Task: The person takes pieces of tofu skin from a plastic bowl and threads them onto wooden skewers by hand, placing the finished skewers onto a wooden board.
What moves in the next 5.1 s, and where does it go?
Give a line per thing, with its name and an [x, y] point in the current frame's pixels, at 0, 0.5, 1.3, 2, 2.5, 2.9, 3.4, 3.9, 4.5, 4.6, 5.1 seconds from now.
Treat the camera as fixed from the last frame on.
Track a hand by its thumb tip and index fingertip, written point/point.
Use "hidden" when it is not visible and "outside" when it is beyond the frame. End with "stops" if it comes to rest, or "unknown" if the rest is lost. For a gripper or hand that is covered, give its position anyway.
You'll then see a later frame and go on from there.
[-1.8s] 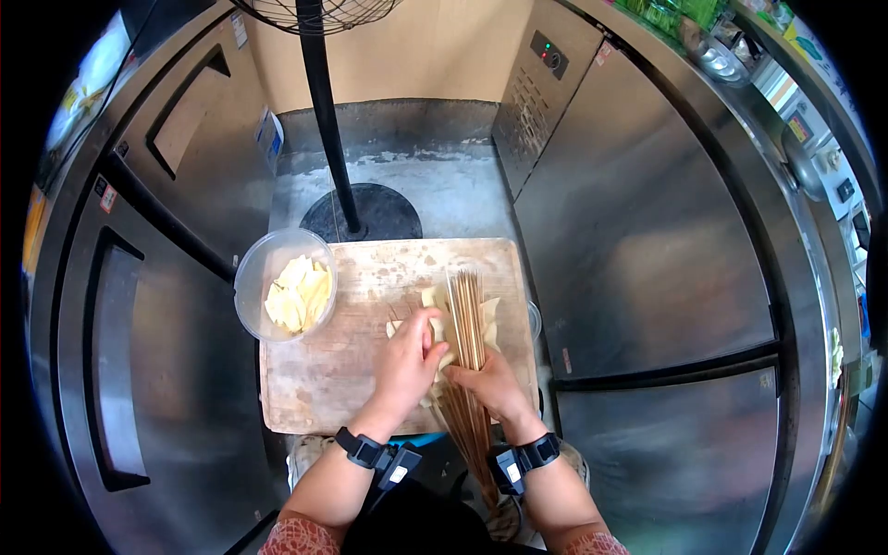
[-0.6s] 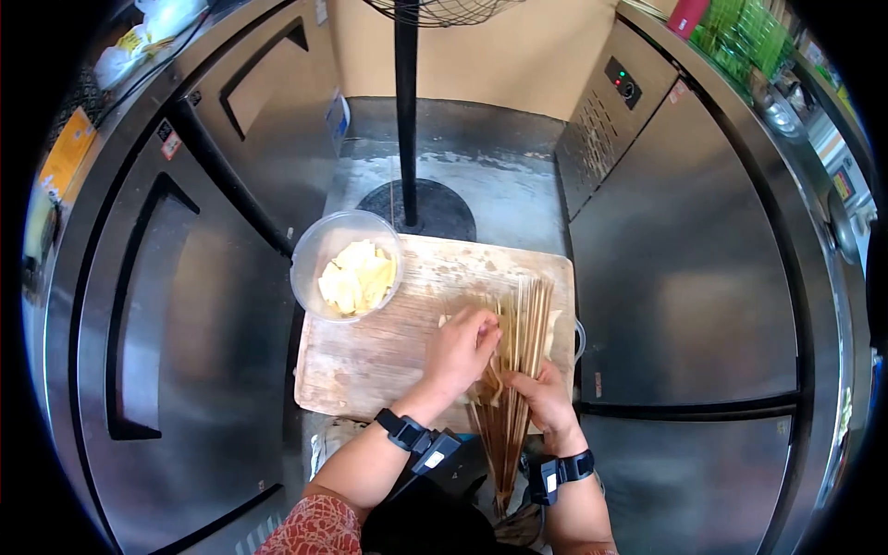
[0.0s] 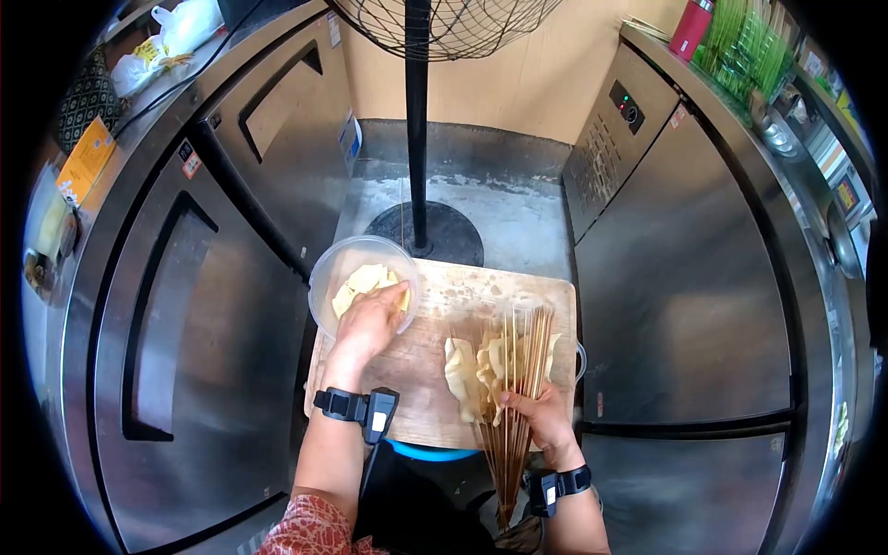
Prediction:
pale yellow tofu skin strip: hidden [374, 283] [420, 298] [471, 315] [471, 314] [456, 304] [466, 304] [483, 319] [465, 301] [472, 307] [479, 336]
left hand: [400, 315]/[402, 285] [387, 289]/[376, 291] [407, 286]/[413, 283] [462, 310]/[465, 313] [444, 313]/[445, 305] [455, 318]/[455, 310] [466, 316]/[472, 302] [484, 331]/[492, 318] [471, 314]/[461, 293] [476, 317]/[469, 294] [477, 326]/[475, 316]
right hand: [506, 396]/[507, 382] [505, 396]/[505, 381] [505, 395]/[505, 380] [505, 398]/[506, 381] [503, 396]/[508, 383] [496, 396]/[500, 383] [491, 400]/[496, 378] stops

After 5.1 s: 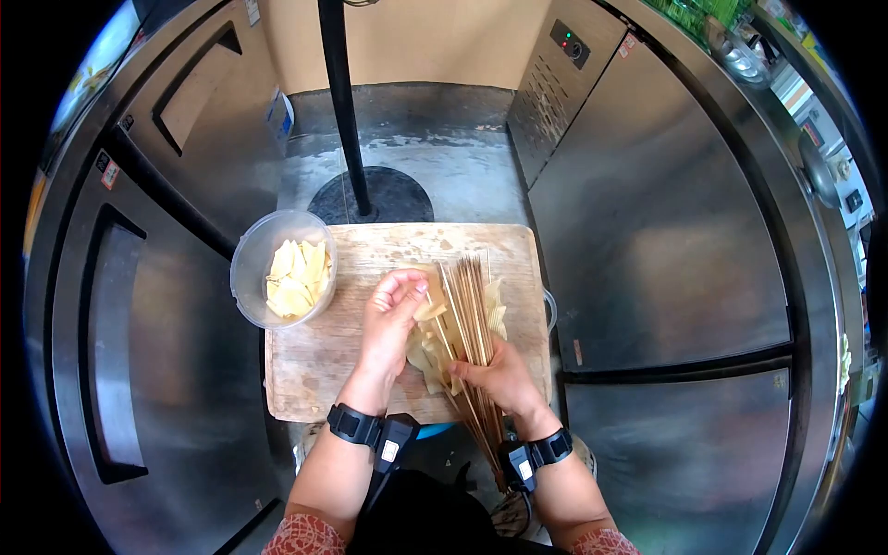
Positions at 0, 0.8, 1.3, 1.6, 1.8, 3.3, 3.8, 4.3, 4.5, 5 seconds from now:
bundle of wooden skewers: [475, 358] [475, 361] [473, 360] [471, 360] [473, 358] [482, 357] [484, 359] [486, 359] [488, 356] [498, 355]
pale yellow tofu skin strip: [429, 297] [417, 282] [430, 308] [417, 286] [430, 304] [447, 306] [450, 315] [456, 325] stops
left hand: [425, 286]/[421, 275] [417, 281]/[409, 271] [419, 284]/[429, 280] [406, 277]/[407, 261] [415, 284]/[419, 268] [454, 321]/[449, 301] [466, 345]/[468, 331] [465, 334]/[465, 329] stops
right hand: [450, 362]/[455, 339] [448, 370]/[453, 343] [447, 367]/[452, 340] [447, 370]/[449, 339] [449, 368]/[452, 341] [455, 361]/[455, 340] [462, 370]/[463, 330] [463, 366]/[463, 334] [463, 358]/[466, 342] [476, 352]/[482, 345]

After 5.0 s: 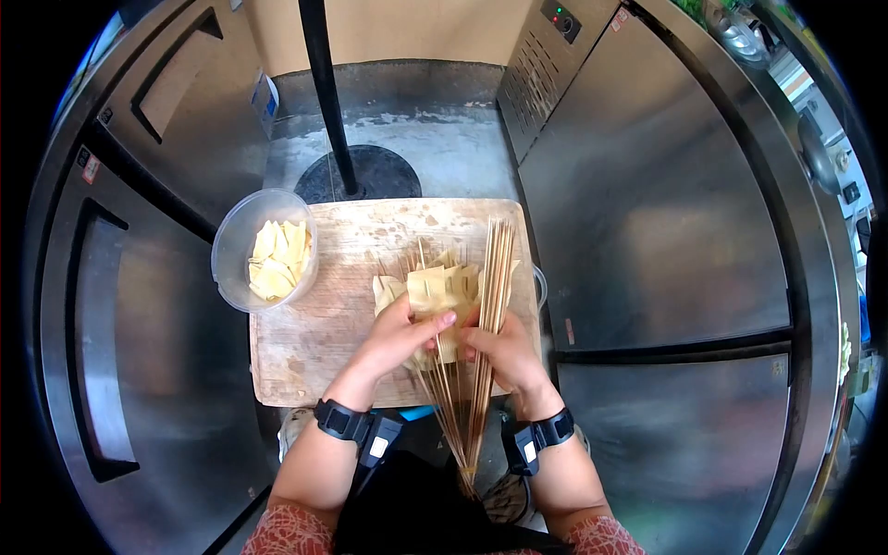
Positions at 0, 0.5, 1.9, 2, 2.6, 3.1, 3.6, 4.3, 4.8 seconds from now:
bundle of wooden skewers: [484, 334] [488, 329] [468, 332] [466, 332] [466, 329] [481, 335] [494, 335] [492, 335] [474, 334]
pale yellow tofu skin strip: [443, 301] [445, 296] [429, 353] [428, 354] [421, 346] [419, 327] [429, 332] [430, 338] [418, 328]
pale yellow tofu skin strip: hidden hidden hidden hidden hidden hidden [293, 240] [412, 288] [381, 262]
left hand: [450, 317]/[447, 301] [429, 324]/[419, 296] [452, 297]/[453, 302] [454, 298]/[452, 304] [437, 281]/[435, 287] [318, 232]/[324, 228] [294, 235]/[289, 233] [402, 262]/[405, 275] [381, 258]/[379, 255]
right hand: [461, 331]/[467, 323] [469, 321]/[475, 313] [446, 330]/[443, 324] [442, 334]/[440, 323] [445, 327]/[445, 313] [467, 326]/[465, 328] [479, 328]/[476, 329] [473, 332]/[468, 321] [454, 335]/[449, 322]

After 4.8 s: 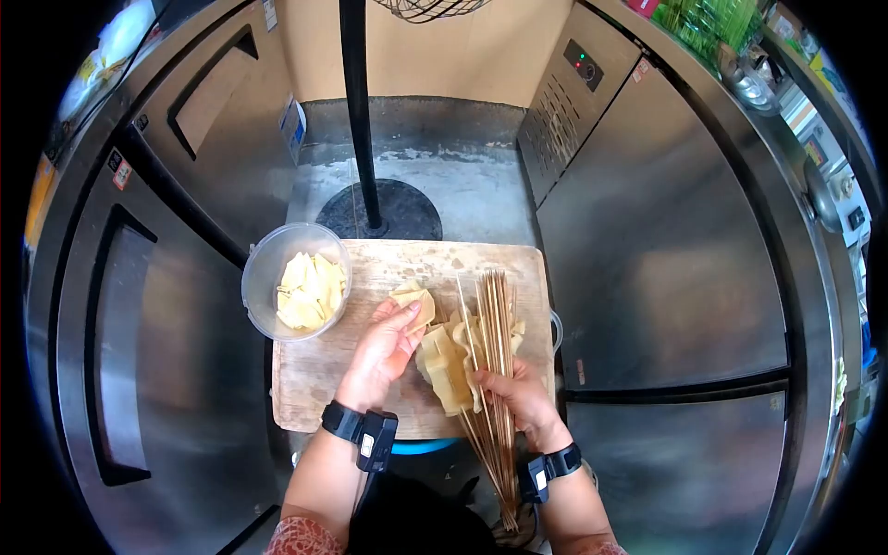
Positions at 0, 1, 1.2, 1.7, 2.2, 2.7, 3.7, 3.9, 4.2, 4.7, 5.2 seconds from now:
bundle of wooden skewers: [498, 375] [477, 381] [474, 379] [479, 382] stops
pale yellow tofu skin strip: [445, 368] [431, 374] [428, 373] [430, 376] [430, 379] stops
pale yellow tofu skin strip: [413, 304] [426, 285] [416, 287] [436, 312] [420, 298] [427, 292] [439, 332] [443, 334] [429, 308] [436, 318] [439, 322]
left hand: [414, 300]/[411, 296] [428, 291]/[416, 258] [416, 287]/[396, 249] [430, 298]/[436, 292] [420, 290]/[420, 260] [433, 297]/[438, 268] [442, 306]/[446, 298] [442, 303]/[444, 288] [417, 290]/[420, 269] [419, 291]/[427, 282] [426, 295]/[435, 295]
right hand: [479, 375]/[474, 363] [457, 385]/[458, 377] [454, 384]/[457, 377] [457, 387]/[460, 380] [457, 391]/[458, 378] [461, 393]/[467, 379] [454, 395]/[454, 370] stops

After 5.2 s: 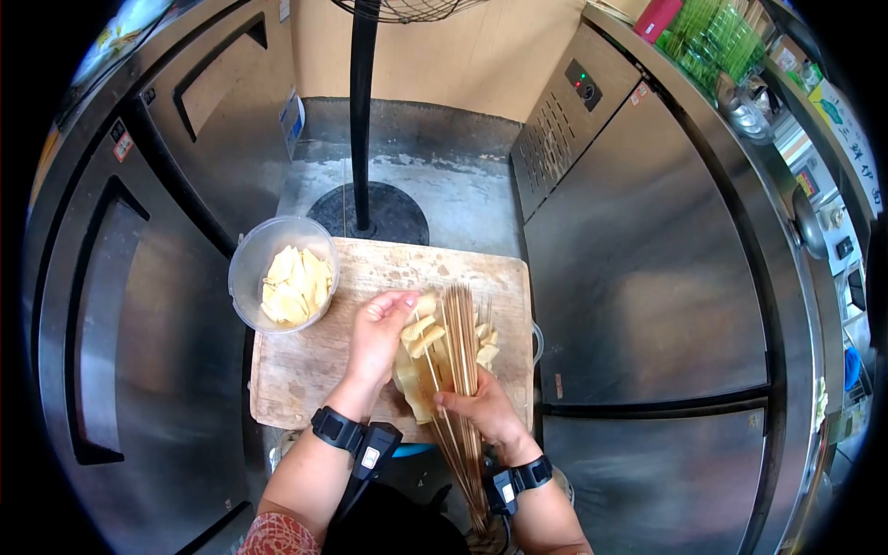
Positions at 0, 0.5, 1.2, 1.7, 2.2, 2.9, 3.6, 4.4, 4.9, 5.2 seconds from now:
bundle of wooden skewers: [462, 391] [472, 381] [474, 383] [476, 384] [477, 382] [484, 386] [483, 388] [466, 384] stops
pale yellow tofu skin strip: [413, 386] [423, 388] [425, 395] [424, 400] [419, 383] [420, 372] [426, 375] [413, 378] stops
pale yellow tofu skin strip: [423, 325] [441, 313] [441, 337] [443, 337] [439, 346] [451, 347] [446, 347] [430, 349] stops
pale yellow tofu skin strip: hidden hidden hidden hidden hidden [290, 273] [392, 306] [391, 302] [400, 290] [406, 294]
left hand: [412, 298]/[421, 298] [443, 335]/[441, 322] [449, 346]/[449, 338] [455, 367]/[457, 356] [421, 335]/[406, 340] [291, 304]/[289, 300] [377, 299]/[386, 292] [382, 292]/[382, 298] [399, 294]/[394, 276] [404, 297]/[402, 280]
right hand: [437, 396]/[439, 367] [448, 381]/[454, 368] [448, 382]/[452, 361] [454, 383]/[458, 360] [465, 382]/[463, 371] [474, 385]/[472, 374] [463, 386]/[470, 381] [446, 385]/[442, 374] [441, 389]/[439, 377] [439, 388]/[440, 383]

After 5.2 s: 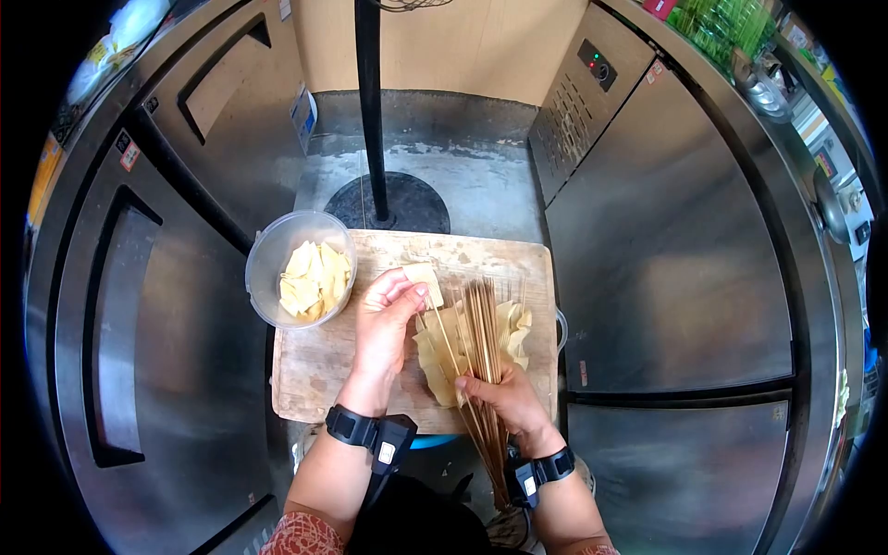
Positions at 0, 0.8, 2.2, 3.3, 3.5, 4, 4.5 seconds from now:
pale yellow tofu skin strip: [447, 344] [441, 354] [438, 375] [435, 376] [435, 373] [442, 378] [441, 381]
pale yellow tofu skin strip: [425, 284] [435, 309] [423, 311] [428, 309] [440, 325] [451, 307] [449, 318]
left hand: [423, 287]/[420, 270] [428, 287]/[429, 291] [420, 303]/[400, 265] [421, 293]/[418, 273] [427, 301]/[433, 289] [456, 326]/[451, 312] [463, 350]/[464, 341]
right hand: [461, 380]/[462, 374] [457, 379]/[461, 373] [455, 390]/[457, 381] [458, 389]/[458, 378] [456, 381]/[461, 371] [462, 362]/[466, 352] [461, 369]/[463, 349]

